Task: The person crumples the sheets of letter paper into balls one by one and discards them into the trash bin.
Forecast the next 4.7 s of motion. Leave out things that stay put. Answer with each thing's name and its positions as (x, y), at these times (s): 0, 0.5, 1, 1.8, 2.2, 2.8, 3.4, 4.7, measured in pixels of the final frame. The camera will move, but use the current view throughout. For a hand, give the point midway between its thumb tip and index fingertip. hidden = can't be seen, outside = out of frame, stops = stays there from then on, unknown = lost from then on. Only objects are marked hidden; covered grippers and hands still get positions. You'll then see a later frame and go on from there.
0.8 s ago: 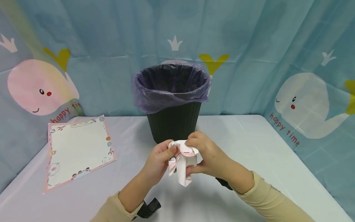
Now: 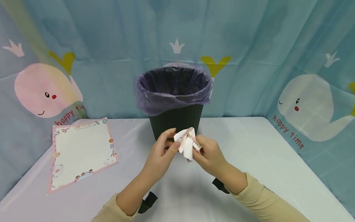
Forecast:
pink-bordered letter paper: (187, 142) (189, 153) (185, 152) (185, 155) (186, 155) (186, 153) (185, 150) (185, 148)
left hand: (176, 139) (181, 157) (179, 150) (177, 153) (178, 155) (179, 153) (172, 145) (182, 149)
right hand: (189, 148) (191, 149) (185, 153) (188, 159) (193, 159) (189, 155) (189, 155) (185, 146)

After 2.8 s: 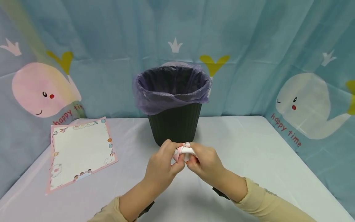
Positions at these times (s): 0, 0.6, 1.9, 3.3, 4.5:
pink-bordered letter paper: (185, 152) (184, 149) (184, 147) (181, 159) (182, 144)
left hand: (178, 152) (171, 144) (181, 148) (177, 163) (175, 145)
right hand: (187, 153) (188, 154) (183, 145) (183, 162) (183, 147)

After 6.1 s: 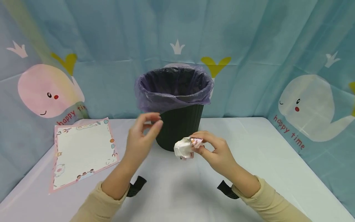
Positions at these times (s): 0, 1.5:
pink-bordered letter paper: (186, 147) (191, 67)
left hand: (158, 120) (143, 84)
right hand: (188, 144) (192, 59)

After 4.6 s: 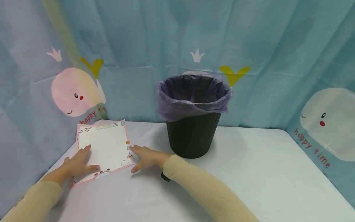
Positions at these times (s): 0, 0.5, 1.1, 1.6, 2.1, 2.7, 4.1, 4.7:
pink-bordered letter paper: (104, 150) (112, 152) (121, 156) (123, 154) (132, 154) (150, 168) (197, 162) (195, 188)
left hand: (89, 157) (100, 162) (104, 162) (106, 158) (116, 152) (134, 165) (187, 163) (192, 156)
right hand: (126, 161) (129, 159) (137, 163) (136, 163) (143, 157) (156, 166) (193, 164) (192, 187)

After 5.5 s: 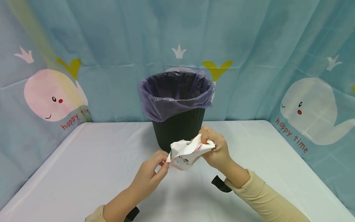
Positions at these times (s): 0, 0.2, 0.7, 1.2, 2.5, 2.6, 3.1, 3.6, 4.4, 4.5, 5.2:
pink-bordered letter paper: (188, 152) (188, 152) (182, 145) (182, 142) (180, 138) (181, 137) (181, 133) (181, 142) (189, 126) (183, 129) (186, 134)
left hand: (165, 167) (167, 153) (167, 131) (173, 136) (171, 133) (172, 134) (169, 127) (166, 132) (174, 120) (177, 122) (177, 129)
right hand: (196, 146) (197, 148) (179, 143) (180, 139) (184, 131) (185, 130) (181, 130) (179, 140) (189, 125) (187, 126) (185, 132)

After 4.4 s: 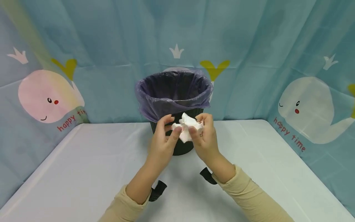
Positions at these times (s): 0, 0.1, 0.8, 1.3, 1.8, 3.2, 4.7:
pink-bordered letter paper: (187, 127) (181, 130) (184, 135) (185, 138) (183, 138) (187, 141) (184, 131)
left hand: (172, 121) (174, 123) (175, 130) (179, 138) (176, 135) (178, 141) (174, 129)
right hand: (187, 126) (185, 127) (183, 133) (183, 138) (180, 134) (180, 141) (179, 134)

